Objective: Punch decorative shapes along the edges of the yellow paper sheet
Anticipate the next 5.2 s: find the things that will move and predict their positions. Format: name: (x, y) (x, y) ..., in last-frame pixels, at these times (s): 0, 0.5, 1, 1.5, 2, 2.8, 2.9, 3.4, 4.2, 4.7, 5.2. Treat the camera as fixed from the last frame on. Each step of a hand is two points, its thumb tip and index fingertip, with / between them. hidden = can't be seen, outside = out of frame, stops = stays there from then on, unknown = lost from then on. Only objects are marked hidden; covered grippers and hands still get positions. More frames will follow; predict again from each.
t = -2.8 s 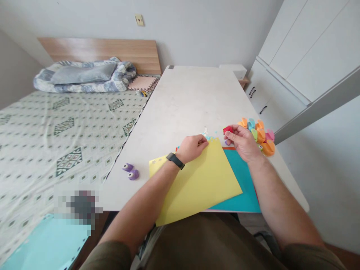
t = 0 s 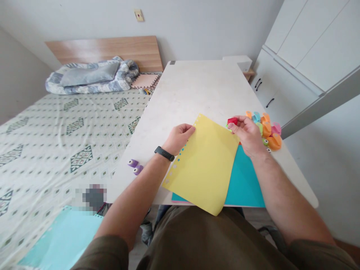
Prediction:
yellow paper sheet: (205, 164) (212, 172) (211, 175) (210, 177) stops
red craft punch: (232, 121) (228, 124) (222, 127) (218, 128) (217, 129) stops
left hand: (198, 128)/(195, 132) (199, 135)/(197, 136) (203, 138)/(201, 142) (205, 142)/(205, 145) stops
right hand: (230, 125)/(232, 119) (225, 128)/(228, 121) (219, 132)/(221, 124) (216, 134)/(218, 123) (216, 136)/(216, 124) (212, 137)/(213, 125) (212, 137)/(212, 125) (213, 135)/(212, 125) stops

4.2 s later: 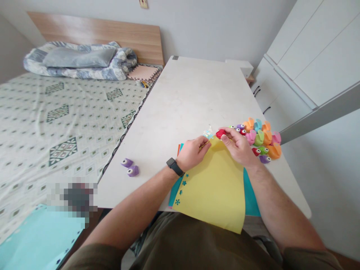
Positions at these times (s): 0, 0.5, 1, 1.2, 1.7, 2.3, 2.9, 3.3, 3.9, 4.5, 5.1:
right hand: (222, 138)/(219, 130) (222, 138)/(220, 130) (222, 140)/(220, 130) (221, 141)/(221, 130) (221, 142)/(222, 132) (221, 142)/(222, 134) (219, 144)/(219, 134) (216, 143)/(214, 133) stops

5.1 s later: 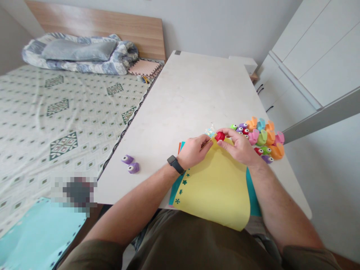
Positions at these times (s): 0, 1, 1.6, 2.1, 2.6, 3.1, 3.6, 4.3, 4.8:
left hand: (213, 143)/(209, 147) (213, 143)/(210, 147) (213, 143)/(210, 147) (220, 146)/(213, 142) (222, 145)/(217, 138) (221, 145)/(216, 139) (222, 145)/(217, 140) (213, 139)/(212, 144) (212, 139)/(210, 144)
right hand: (219, 142)/(217, 132) (218, 141)/(217, 133) (218, 142)/(216, 133) (217, 142)/(216, 134) (218, 143)/(213, 135) (218, 143)/(213, 135) (218, 144)/(214, 135) (217, 141)/(216, 131) (223, 135)/(222, 126)

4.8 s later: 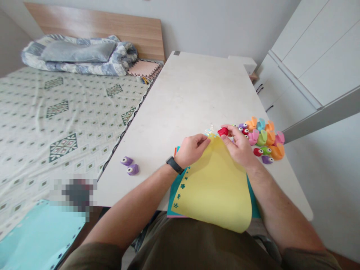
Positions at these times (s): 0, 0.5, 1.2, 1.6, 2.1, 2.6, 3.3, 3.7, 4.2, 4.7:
yellow paper sheet: (214, 185) (214, 184) (213, 186) (213, 185) (213, 186) (213, 187) (213, 183) (213, 185) (212, 185) (205, 185)
red craft punch: (223, 132) (228, 131) (224, 132) (221, 134) (222, 134) (222, 134) (235, 128) (240, 128) (230, 133) hidden
left hand: (211, 140)/(209, 145) (211, 141)/(210, 145) (217, 148)/(217, 150) (216, 147)/(216, 150) (217, 147)/(217, 151) (217, 148)/(217, 150) (207, 140)/(206, 145) (206, 140)/(204, 146) (206, 141)/(204, 146) (201, 135)/(200, 141)
right hand: (222, 136)/(221, 127) (234, 128)/(224, 128) (231, 129)/(222, 129) (227, 131)/(219, 131) (227, 131)/(219, 130) (227, 131)/(220, 131) (237, 129)/(235, 124) (237, 132)/(240, 122) (232, 132)/(227, 130) (213, 135)/(211, 136)

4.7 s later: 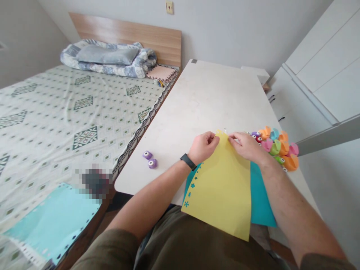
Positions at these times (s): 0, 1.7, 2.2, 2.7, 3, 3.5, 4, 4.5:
yellow paper sheet: (220, 184) (219, 175) (223, 178) (230, 180) stops
purple craft punch: (152, 164) (145, 158) (230, 127) (233, 133) (227, 130) (223, 130) stops
right hand: (229, 138)/(226, 140) (149, 159)/(149, 161) (230, 130)/(232, 123) (231, 139)/(233, 129) (226, 137)/(226, 126) (223, 135)/(220, 127) stops

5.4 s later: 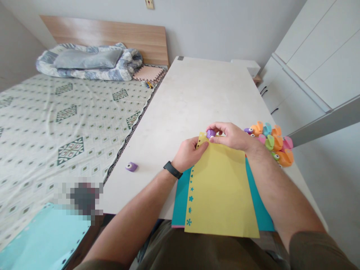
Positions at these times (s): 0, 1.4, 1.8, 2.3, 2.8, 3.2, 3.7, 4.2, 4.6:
left hand: (209, 143)/(207, 148) (216, 145)/(209, 140) (216, 146)/(210, 140) (214, 148)/(209, 141) (207, 144)/(206, 142) (208, 144)/(206, 140) (208, 144)/(207, 140) (214, 147)/(209, 141) (216, 147)/(210, 141)

